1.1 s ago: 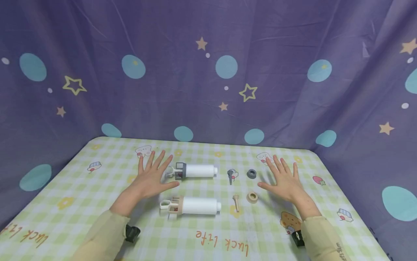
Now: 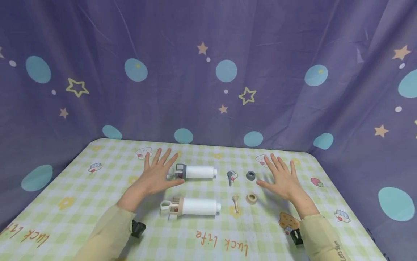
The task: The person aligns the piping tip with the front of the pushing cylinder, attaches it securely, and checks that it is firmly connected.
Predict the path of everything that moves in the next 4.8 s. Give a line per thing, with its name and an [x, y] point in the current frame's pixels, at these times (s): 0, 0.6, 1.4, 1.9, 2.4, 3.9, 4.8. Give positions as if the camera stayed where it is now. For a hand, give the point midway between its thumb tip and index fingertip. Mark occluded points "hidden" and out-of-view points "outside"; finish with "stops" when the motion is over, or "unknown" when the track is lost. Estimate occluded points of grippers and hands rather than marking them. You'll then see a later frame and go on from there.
left hand: [176, 166] [180, 165] [197, 164] [209, 164] [221, 166] [229, 177] [229, 176]
right hand: [256, 168] [255, 167] [251, 165] [247, 169] [243, 169] [244, 177] [244, 178]

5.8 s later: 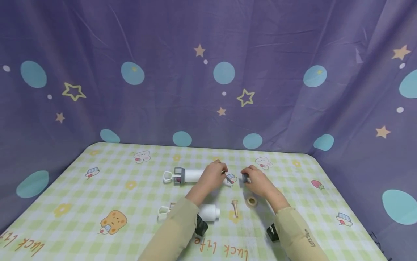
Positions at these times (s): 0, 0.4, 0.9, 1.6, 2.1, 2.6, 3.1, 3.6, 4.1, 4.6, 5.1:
gray coupler ring: [245, 178] [241, 177] [233, 177] [230, 175] stops
left hand: [222, 173] [221, 172] [220, 172] [220, 172] [220, 171] [222, 173] [223, 174] [212, 170] [204, 174] stops
right hand: [239, 177] [235, 177] [228, 178] [224, 176] stops

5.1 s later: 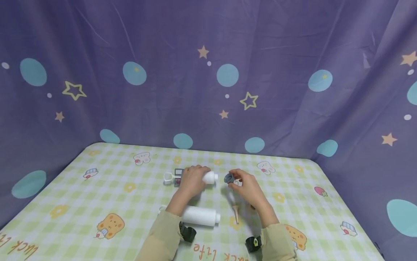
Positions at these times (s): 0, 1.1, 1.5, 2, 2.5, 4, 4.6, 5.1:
white piping cylinder with gray collar: [194, 177] [188, 166] [190, 165] [196, 167] [198, 168] stops
left hand: [203, 176] [199, 167] [201, 165] [207, 168] [209, 169] [212, 171] stops
right hand: [224, 178] [225, 172] [225, 170] [225, 171] [223, 172] stops

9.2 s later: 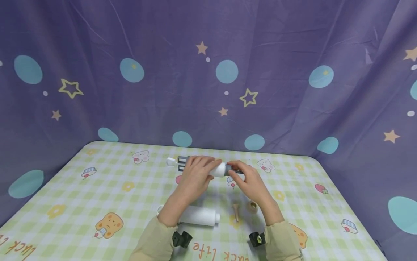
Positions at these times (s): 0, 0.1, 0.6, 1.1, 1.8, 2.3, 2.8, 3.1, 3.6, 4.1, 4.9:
gray piping tip: [237, 171] [236, 171] [236, 171] [236, 171] [236, 171] [236, 171] [235, 171] [234, 171] [233, 172] [234, 174] [230, 177]
right hand: [222, 168] [222, 168] [221, 168] [221, 171] [222, 170] [222, 170] [222, 170] [221, 170] [220, 171] [220, 172] [217, 175]

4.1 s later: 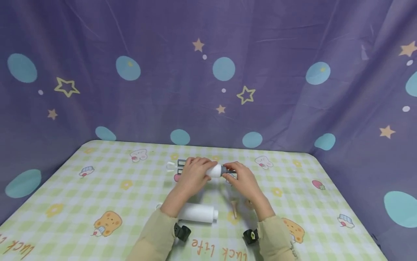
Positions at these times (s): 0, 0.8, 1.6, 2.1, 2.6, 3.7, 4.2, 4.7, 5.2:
white piping cylinder with gray collar: [197, 169] [195, 173] [194, 175] [195, 174] [193, 175] stops
left hand: [209, 170] [208, 172] [207, 175] [207, 173] [212, 174] [230, 199] [229, 202] [227, 203] [226, 200]
right hand: [218, 170] [215, 172] [214, 176] [216, 173] [227, 172] [243, 199] stops

